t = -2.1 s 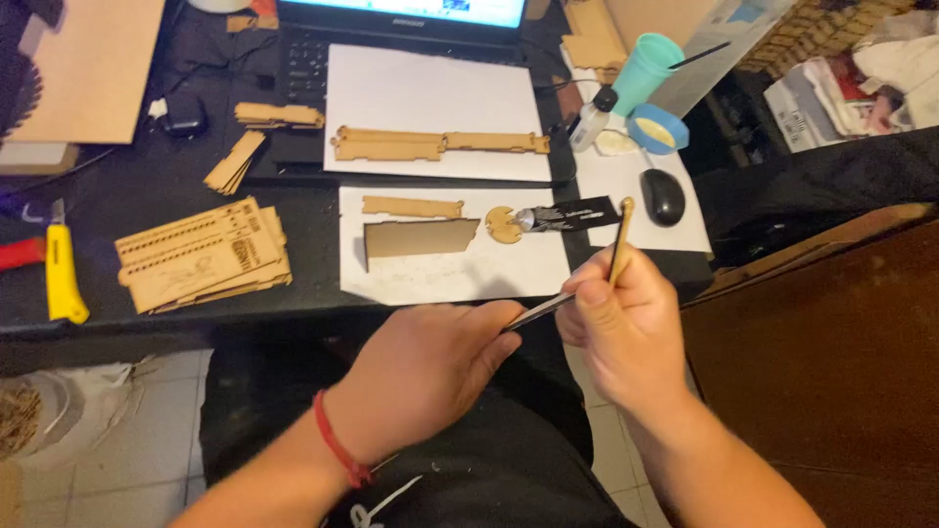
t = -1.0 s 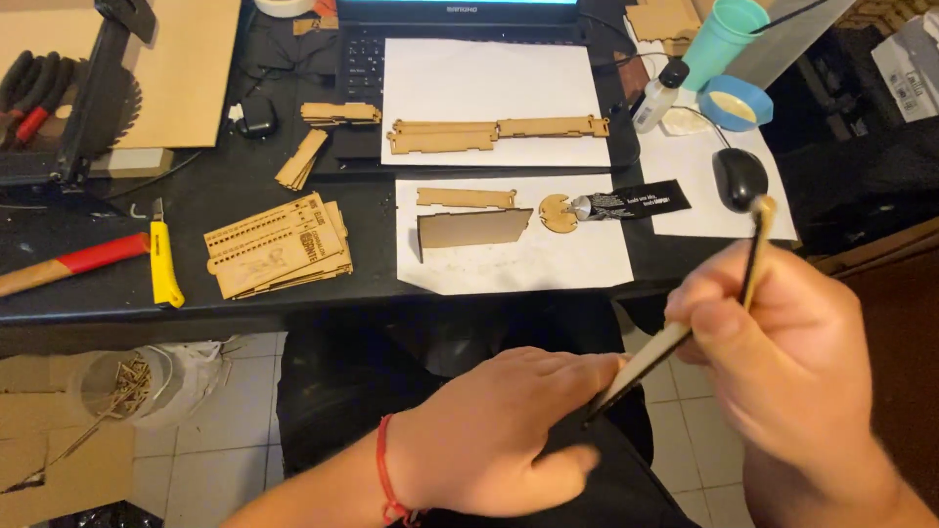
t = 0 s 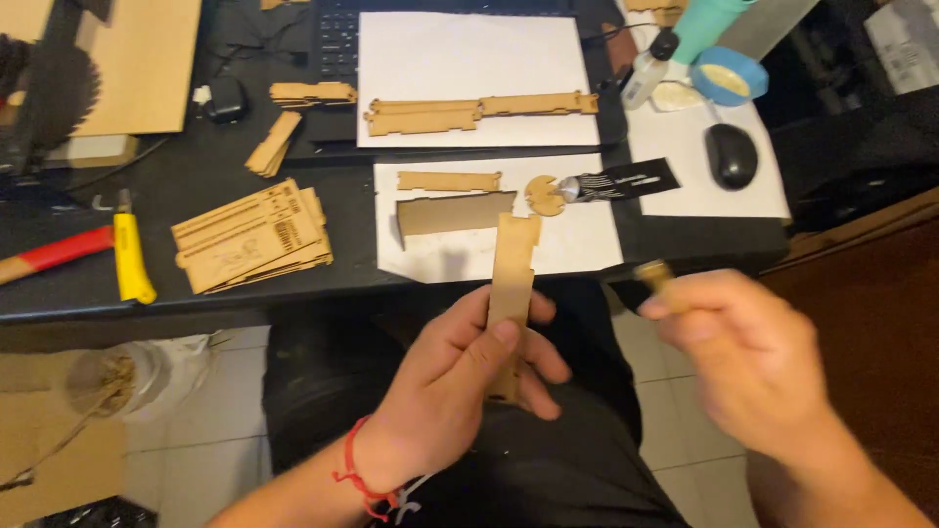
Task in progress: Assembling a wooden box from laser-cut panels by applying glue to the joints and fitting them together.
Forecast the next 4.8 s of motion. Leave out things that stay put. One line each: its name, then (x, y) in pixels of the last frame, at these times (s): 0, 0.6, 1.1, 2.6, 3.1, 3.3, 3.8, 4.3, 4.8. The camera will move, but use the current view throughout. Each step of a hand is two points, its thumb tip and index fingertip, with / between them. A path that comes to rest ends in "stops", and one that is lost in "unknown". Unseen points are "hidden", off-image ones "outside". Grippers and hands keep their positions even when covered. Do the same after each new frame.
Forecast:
long notched wooden panel with corner loop: (511, 305) (541, 305) (542, 307) (517, 288) (529, 279) (534, 281) (540, 276) (541, 268) (544, 266)
thin wooden glue applicator stick: (668, 290) (630, 265) (634, 255) hidden (601, 278) (597, 260) (602, 270) (598, 298) (600, 292)
left hand: (513, 324)/(545, 318) (539, 323)/(570, 348) (541, 328)/(568, 348) (515, 299)/(533, 297) (512, 277)/(514, 319) (518, 279)/(512, 321) (522, 273)/(495, 314) (524, 268)/(493, 307) (530, 262)/(519, 303)
right hand: (687, 317)/(656, 309) (645, 276)/(628, 275) (652, 265)/(636, 265) (902, 47)/(894, 28) (612, 282)/(607, 280) (603, 262)/(601, 264) (621, 272)/(617, 282) (615, 295)/(617, 306) (612, 297)/(614, 296)

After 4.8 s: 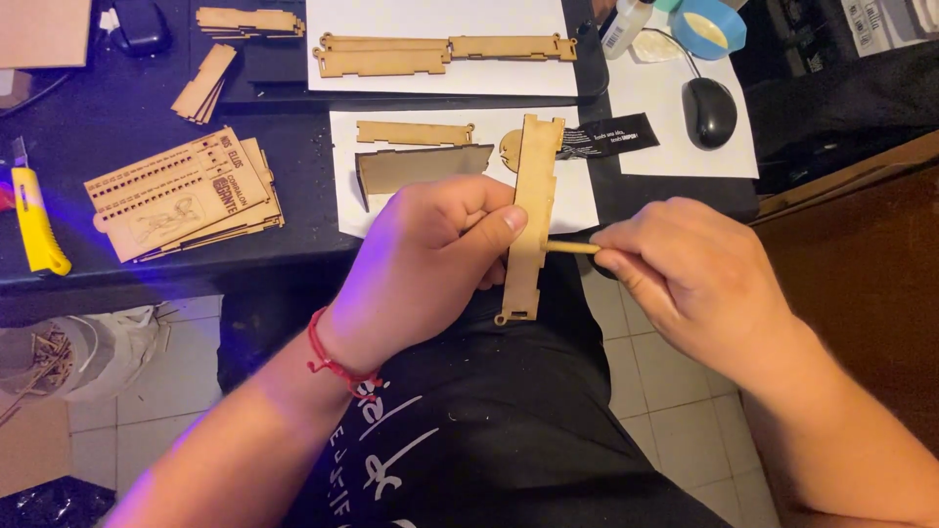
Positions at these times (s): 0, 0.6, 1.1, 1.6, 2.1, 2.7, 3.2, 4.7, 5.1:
long notched wooden panel with corner loop: (531, 220) (531, 214) (539, 226) (541, 231) (540, 247) (546, 265) (540, 264) stops
thin wooden glue applicator stick: (588, 249) (591, 253) (596, 227) (604, 214) (600, 229) (613, 224) (624, 215) (633, 199) (635, 205)
left hand: (515, 216)/(503, 262) (517, 210)/(495, 257) (520, 224)/(508, 271) (521, 228)/(518, 266) (522, 236)/(522, 279) (540, 246)/(521, 294) (531, 251)/(521, 288) (521, 254)/(503, 291) (523, 258)/(504, 292)
right hand: (602, 254)/(603, 253) (604, 257)/(612, 252) (603, 233)/(614, 228) (608, 220)/(620, 215) (609, 226)/(606, 227) (620, 228)/(609, 222) (628, 218)/(626, 215) (649, 203)/(642, 201) (655, 208)/(652, 203)

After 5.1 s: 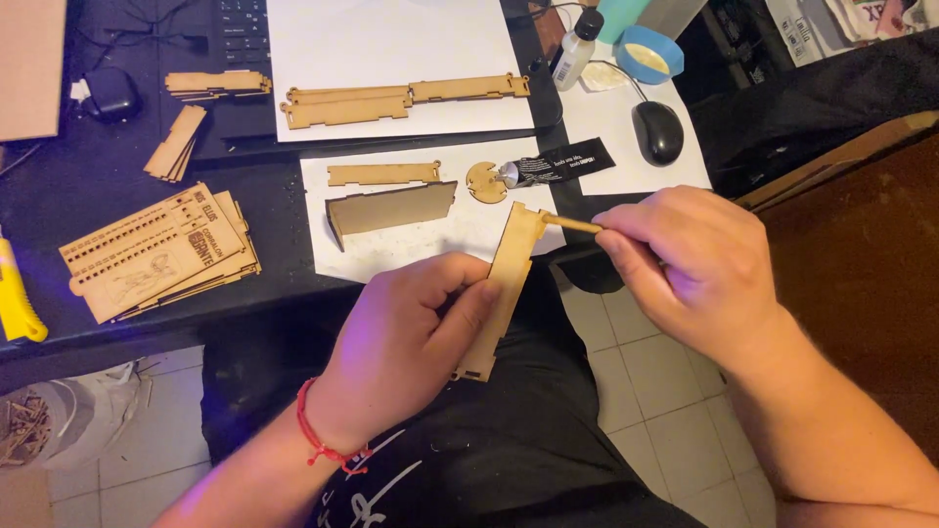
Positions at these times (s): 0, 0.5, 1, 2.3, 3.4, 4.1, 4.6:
long notched wooden panel with corner loop: (503, 292) (505, 293) (496, 298) (488, 252) (494, 232) stops
thin wooden glue applicator stick: (588, 227) (596, 215) (581, 215) hidden (547, 224) (546, 264) (552, 272)
left hand: (491, 285)/(476, 318) (489, 285)/(472, 321) (483, 289)/(458, 329) (472, 248)/(456, 290) (477, 229)/(438, 269) stops
right hand: (606, 230)/(604, 224) (614, 218)/(613, 215) (590, 222)/(593, 217) (584, 259)/(586, 250) (560, 230)/(563, 225) (562, 259)/(564, 252) (565, 275)/(570, 260)

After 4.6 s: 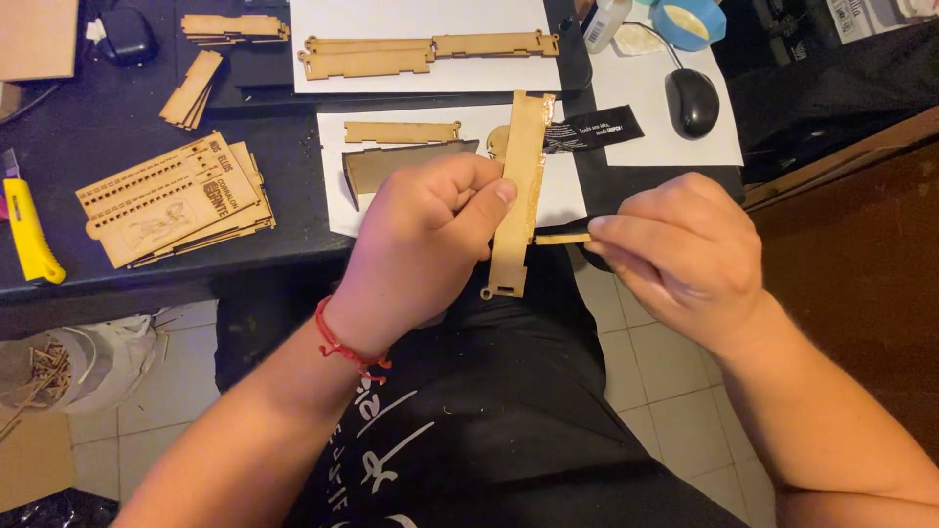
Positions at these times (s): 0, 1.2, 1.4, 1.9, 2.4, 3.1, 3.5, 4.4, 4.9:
long notched wooden panel with corner loop: (521, 195) (407, 178) (410, 182) (408, 186) (411, 182) (463, 142) (452, 142) (469, 144) (475, 129)
thin wooden glue applicator stick: (577, 238) (539, 166) (539, 164) (538, 157) (612, 113) (531, 243) (518, 253) (531, 235) (546, 250)
left hand: (505, 188)/(460, 230) (389, 179)/(406, 199) (391, 183)/(405, 205) (388, 187)/(403, 211) (391, 182)/(406, 205) (443, 145)/(435, 182) (435, 143)/(419, 184) (452, 133)/(435, 179) (460, 125)/(432, 176)
right hand: (591, 241)/(597, 226) (552, 179)/(540, 171) (548, 178)/(539, 168) (556, 174)/(544, 157) (628, 131)/(624, 120) (561, 235)/(550, 241) (550, 243)/(535, 249) (563, 229)/(550, 235) (568, 239)/(552, 241)

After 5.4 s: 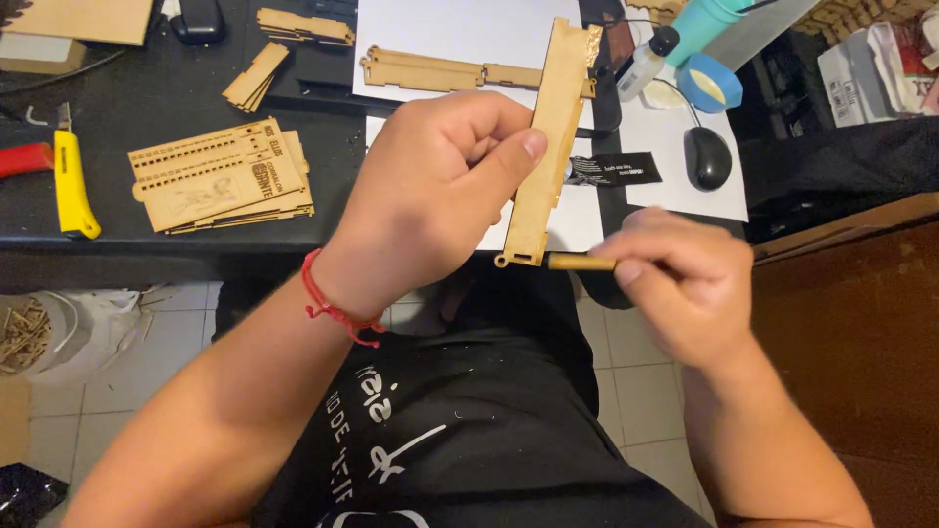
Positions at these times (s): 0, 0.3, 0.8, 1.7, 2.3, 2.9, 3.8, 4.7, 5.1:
long notched wooden panel with corner loop: (550, 144) (559, 142) (562, 131) (447, 129) (615, 142) (620, 149) (614, 180) (598, 207) (96, 132)
thin wooden glue applicator stick: (596, 264) (594, 248) (612, 264) (597, 210) (642, 209) (652, 215) (698, 223) (736, 151) (614, 195)
left hand: (535, 137)/(506, 181) (545, 136)/(510, 184) (548, 122)/(537, 160) (437, 131)/(454, 137) (597, 130)/(630, 146) (608, 132)/(639, 150) (605, 162)/(627, 179) (591, 188)/(598, 223) (70, 116)/(80, 146)
right hand: (615, 258)/(597, 257) (620, 242)/(599, 245) (629, 257)/(613, 260) (609, 208)/(605, 205) (659, 209)/(661, 199) (670, 215)/(671, 209) (727, 223)/(701, 213) (749, 152)/(750, 152) (625, 200)/(620, 201)

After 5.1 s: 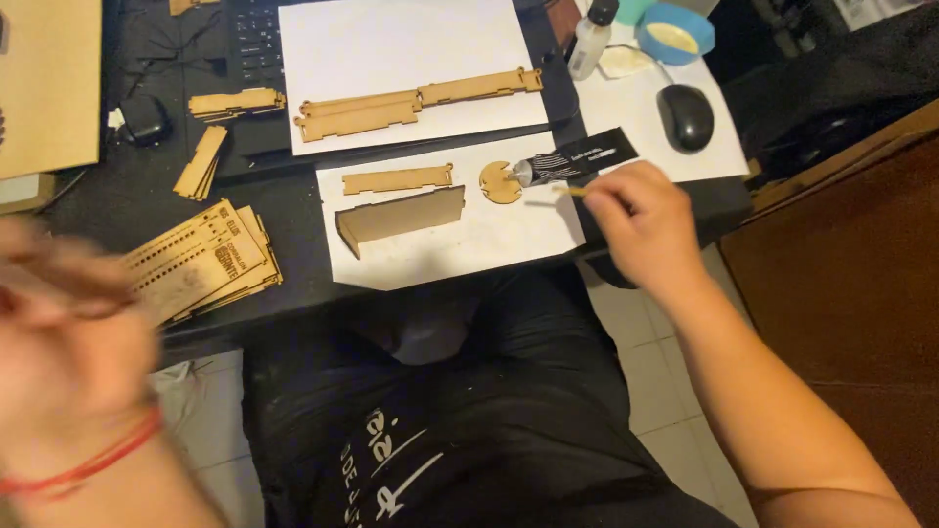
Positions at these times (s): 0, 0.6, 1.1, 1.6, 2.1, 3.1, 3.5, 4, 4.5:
long notched wooden panel with corner loop: (37, 282) (328, 159) (415, 227) (450, 234) (446, 243) (446, 241) (449, 241) (457, 248) (464, 252)
thin wooden glue applicator stick: (581, 192) (528, 191) (546, 202) stops
left hand: (8, 275)/(24, 300) (300, 191)/(299, 165) (420, 243)/(414, 249) (321, 245)/(299, 193) (335, 223)/(337, 188) (337, 222)/(349, 203) (335, 220)/(348, 203) (359, 244)/(354, 206) (376, 258)/(345, 205)
right hand: (593, 195)/(589, 196) (545, 204)/(531, 193) (492, 219)/(502, 274) (498, 209)/(518, 255) (489, 218)/(501, 255) (488, 213)/(495, 252) (489, 214)/(507, 253) (496, 222)/(500, 252) (501, 225)/(512, 257)

